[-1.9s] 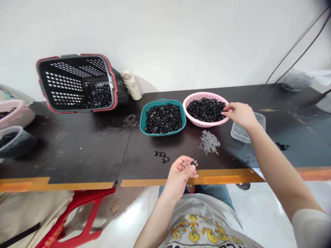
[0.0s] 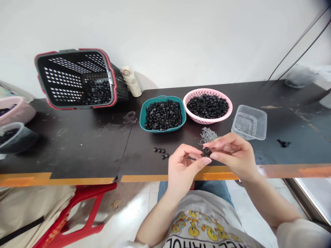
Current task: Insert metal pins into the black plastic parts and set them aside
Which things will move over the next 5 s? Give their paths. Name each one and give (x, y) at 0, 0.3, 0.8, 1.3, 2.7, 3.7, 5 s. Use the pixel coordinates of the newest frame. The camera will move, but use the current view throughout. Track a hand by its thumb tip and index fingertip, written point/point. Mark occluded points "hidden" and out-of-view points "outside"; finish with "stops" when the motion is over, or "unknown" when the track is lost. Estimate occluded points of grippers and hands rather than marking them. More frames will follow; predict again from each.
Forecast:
small black plastic insert: (204, 154) (201, 156) (198, 158) (199, 162) (204, 168) (188, 156) hidden
round black plastic shell: (207, 152) (203, 155) (198, 158) (200, 162) (204, 168) (188, 156) hidden
left hand: (213, 160)/(201, 157) (217, 167)/(194, 150) (207, 173)/(198, 149) (204, 164)/(204, 155) (209, 175)/(215, 162) (175, 145)/(175, 139) (174, 113)/(174, 113)
right hand: (209, 157)/(216, 149) (209, 159)/(207, 152) (205, 160)/(202, 152) (202, 164)/(200, 159) (205, 167)/(204, 176) (186, 158)/(188, 160) (165, 161)/(172, 157)

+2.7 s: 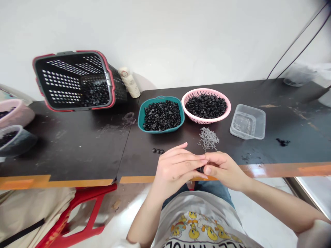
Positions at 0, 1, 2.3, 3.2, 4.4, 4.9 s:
small black plastic insert: (201, 169) (187, 156) hidden hidden (168, 160) (168, 160)
round black plastic shell: (202, 169) (187, 156) hidden hidden (168, 160) (168, 160)
small black plastic insert: hidden hidden hidden (190, 160) (195, 161) (198, 162)
left hand: (206, 176)/(212, 163) (173, 146)/(173, 140) (172, 114)/(172, 114) (194, 161)/(193, 159) (199, 165)/(199, 159) (202, 165)/(203, 158)
right hand: (202, 168)/(202, 176) (184, 159)/(186, 160) (164, 162)/(170, 158) (200, 143)/(199, 143) (199, 159)/(197, 161) (204, 161)/(201, 161)

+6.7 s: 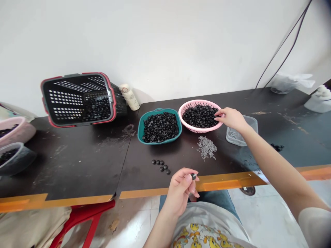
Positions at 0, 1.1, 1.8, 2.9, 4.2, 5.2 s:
small black plastic insert: (193, 176) (194, 173) (190, 170) (195, 176) (195, 182) (199, 182)
round black plastic shell: hidden (202, 170) (197, 169) (199, 176) (198, 182) (201, 182)
left hand: (192, 176)/(195, 174) (196, 177)/(193, 172) (193, 173)/(188, 170) (212, 184)/(190, 176) (201, 183)/(202, 177) (203, 188)/(208, 177)
right hand: (216, 118)/(215, 116) (200, 177)/(202, 168) (197, 174)/(197, 170) (202, 179)/(194, 176) (197, 179)/(198, 193) (200, 182)/(198, 191)

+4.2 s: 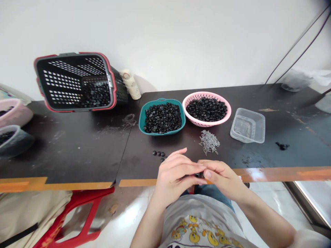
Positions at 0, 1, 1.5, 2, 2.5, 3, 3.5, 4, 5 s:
small black plastic insert: (200, 175) (203, 175) (202, 171) (200, 168) hidden hidden hidden hidden hidden
round black plastic shell: (200, 175) (204, 175) (203, 171) (201, 168) (195, 171) (184, 167) (175, 163) (167, 160) (167, 160)
left hand: (206, 177)/(207, 171) (208, 182)/(214, 171) (206, 176)/(211, 166) (205, 175)/(207, 164) (199, 175)/(200, 167) (154, 133)/(155, 129) (161, 126)/(163, 125) (163, 123)/(162, 123) (200, 167)/(191, 162)
right hand: (202, 172)/(201, 187) (205, 176)/(200, 184) (202, 171)/(200, 179) (202, 164)/(199, 175) (194, 168)/(197, 179) (176, 156)/(176, 157) (167, 159)/(166, 158) (205, 137)/(203, 137) (197, 160)/(197, 157)

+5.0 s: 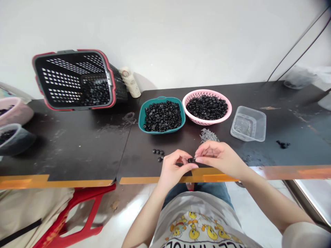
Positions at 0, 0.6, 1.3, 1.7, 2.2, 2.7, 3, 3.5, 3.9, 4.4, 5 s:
small black plastic insert: (191, 161) (192, 163) hidden hidden hidden (191, 166) (194, 168) hidden hidden hidden hidden
round black plastic shell: hidden hidden hidden hidden hidden (209, 147) (203, 163) (201, 163) (201, 161) (197, 164) (203, 162)
left hand: (199, 166)/(191, 160) (200, 168)/(193, 164) (197, 161)/(197, 166) (200, 159)/(203, 160) (194, 159)/(197, 156) (189, 168)/(197, 166) (190, 167)/(197, 174) (194, 160)/(197, 173) (194, 158)/(195, 173) (185, 158)/(188, 175) (196, 165)/(201, 177)
right hand: (196, 158)/(197, 156) (201, 163)/(206, 169) (200, 163)/(201, 163) (213, 131)/(210, 126) (225, 105)/(225, 105) (209, 151)/(214, 145) (203, 174)/(207, 162) (199, 172)/(210, 160) (198, 170)/(210, 160) (196, 170)/(200, 161) (204, 168)/(207, 161)

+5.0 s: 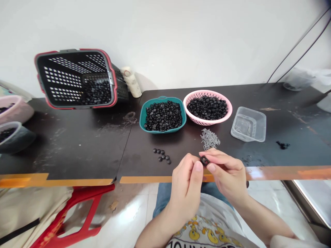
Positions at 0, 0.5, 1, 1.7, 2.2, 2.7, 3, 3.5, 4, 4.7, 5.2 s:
small black plastic insert: hidden (202, 159) (202, 159) (203, 160) (207, 165) (208, 166) (205, 170) (204, 170) (204, 172) (207, 178) (209, 179)
round black plastic shell: (204, 161) (207, 159) (207, 159) (207, 159) (208, 163) (209, 166) (206, 170) (205, 170) (205, 172) (209, 178) (209, 179)
left hand: (197, 163)/(202, 176) (199, 163)/(203, 171) (201, 163)/(204, 172) (203, 163)/(204, 173) (213, 168)/(208, 185) (214, 173)/(210, 155) (213, 171)/(212, 164) (217, 176)/(206, 165) (213, 175)/(204, 169) (219, 191)/(215, 172) (221, 189)/(217, 173)
right hand: (205, 166)/(208, 159) (210, 163)/(214, 155) (210, 162)/(214, 157) (209, 163)/(212, 154) (213, 167)/(209, 159) (213, 163)/(211, 159) (212, 169)/(209, 165) (208, 172)/(209, 169) (208, 175)/(207, 165) (214, 185)/(210, 187) (217, 184)/(205, 183)

